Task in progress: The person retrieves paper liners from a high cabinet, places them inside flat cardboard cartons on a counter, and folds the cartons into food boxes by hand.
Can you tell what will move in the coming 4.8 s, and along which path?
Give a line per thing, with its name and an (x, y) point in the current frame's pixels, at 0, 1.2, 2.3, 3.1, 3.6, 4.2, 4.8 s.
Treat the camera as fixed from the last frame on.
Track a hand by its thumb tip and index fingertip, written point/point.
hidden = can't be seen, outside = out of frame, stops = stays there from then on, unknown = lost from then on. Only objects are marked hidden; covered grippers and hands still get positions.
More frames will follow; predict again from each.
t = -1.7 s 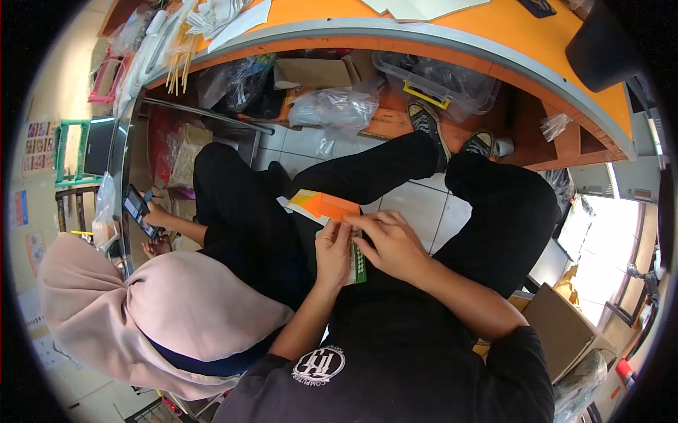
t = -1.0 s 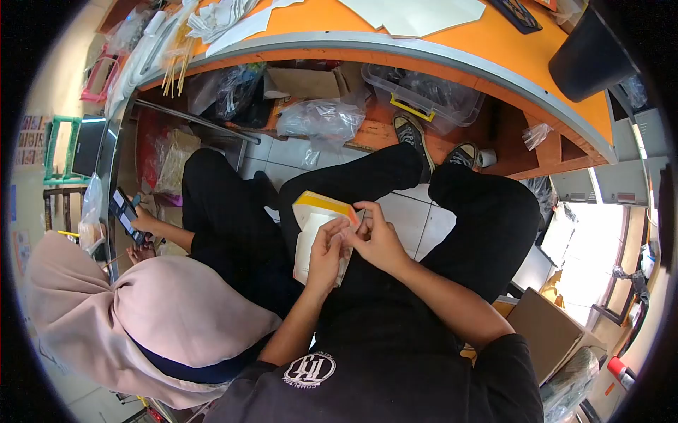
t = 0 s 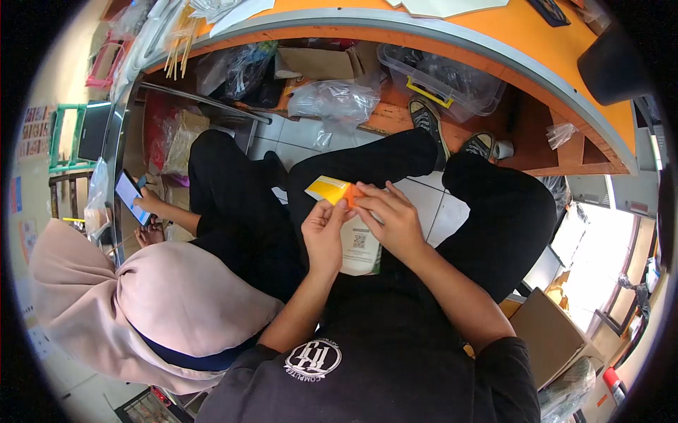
orange, yellow and green folded food box: (347, 220) (345, 237) outside outside outside outside outside
flat printed cardboard food carton: (450, 6) (450, 6) (450, 6) outside outside outside (421, 31)
left hand: (341, 203)/(346, 199) (362, 259)/(371, 238) (497, 2)/outside outside outside unknown
right hand: (361, 213)/(360, 200) (361, 253)/(359, 182) (475, 83)/(482, 68) (390, 191)/(393, 170) (396, 184)/(390, 165) (388, 167)/(387, 138) (521, 152)/(512, 71)

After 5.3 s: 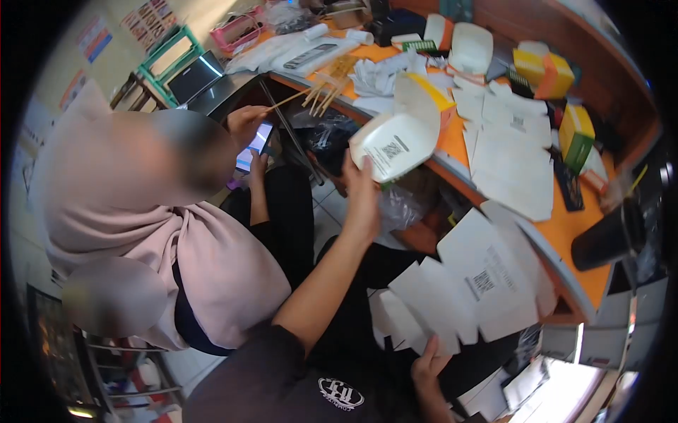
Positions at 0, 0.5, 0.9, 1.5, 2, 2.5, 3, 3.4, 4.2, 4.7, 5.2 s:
orange, yellow and green folded food box: (400, 132) (504, 126) stops
flat printed cardboard food carton: (466, 288) (457, 275) (382, 277) (357, 260) (341, 265) (341, 255) (336, 269) (349, 268) (357, 283) (370, 303) (374, 308)
left hand: (364, 163)/(351, 154) (385, 269)/(377, 243) (366, 338)/(364, 331) (369, 322)/(370, 326) (362, 320)/(365, 313) (363, 315)/(362, 308) (360, 294)/(359, 284) (365, 286)/(370, 279) (377, 283)/(377, 272) (365, 297)/(385, 312) (368, 281)/(367, 276)
right hand: (431, 338)/(431, 327) (427, 325)/(436, 313) (387, 319)/(384, 313) (378, 322)/(380, 309) (375, 322)/(376, 314) (365, 336)/(386, 302) (370, 321)/(369, 299) (393, 305)/(398, 296) (394, 296)/(397, 286) (380, 304)/(385, 283) (384, 305)/(387, 291)

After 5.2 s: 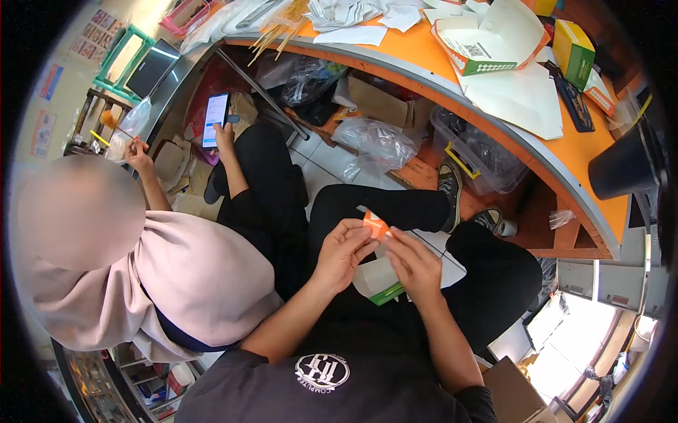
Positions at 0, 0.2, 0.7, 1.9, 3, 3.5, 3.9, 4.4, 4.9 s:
flat printed cardboard food carton: (377, 259) (384, 259) (362, 264) (354, 252) (351, 249) (340, 233) (385, 231) (340, 252) (324, 263)
left hand: (365, 229)/(364, 224) (388, 233)/(385, 231) (391, 245)/(389, 236) (387, 250)/(391, 242) (392, 245)/(391, 231) (391, 243)/(390, 225) (369, 281)/(372, 276) (376, 295)/(375, 288) (359, 291)/(353, 290)
right hand: (388, 254)/(388, 238) (412, 239)/(412, 235) (406, 239)/(401, 237) (399, 243)/(409, 236) (406, 242)/(404, 240) (406, 239)/(400, 230) (434, 231)/(419, 229) (385, 274)/(386, 258) (373, 283)/(370, 281)

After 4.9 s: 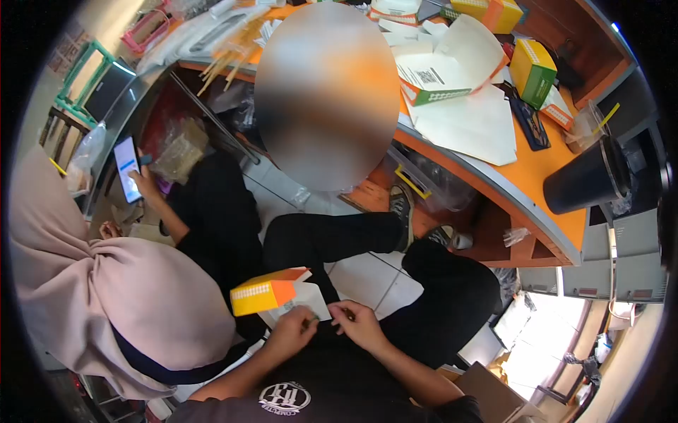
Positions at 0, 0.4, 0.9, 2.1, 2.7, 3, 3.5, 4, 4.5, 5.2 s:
flat printed cardboard food carton: (281, 296) (279, 297) (274, 292) (289, 276) (308, 267) (331, 286) (309, 289) (307, 299) (296, 293) (314, 306)
left hand: (318, 321)/(312, 320) (322, 318)/(318, 316) (316, 310)/(323, 306) (333, 312)/(331, 303) (326, 313)/(320, 308) (325, 320)/(320, 317) (336, 305)/(329, 291) (330, 302)/(334, 295) (319, 290)/(319, 279) (319, 295)/(318, 280)
right hand: (331, 313)/(328, 310) (334, 310)/(330, 309) (331, 309)/(328, 299) (338, 304)/(343, 288) (364, 271)/(372, 247) (352, 275)/(353, 264) (348, 285)/(340, 279) (334, 294)/(330, 283) (327, 310)/(318, 287) (338, 292)/(327, 280)

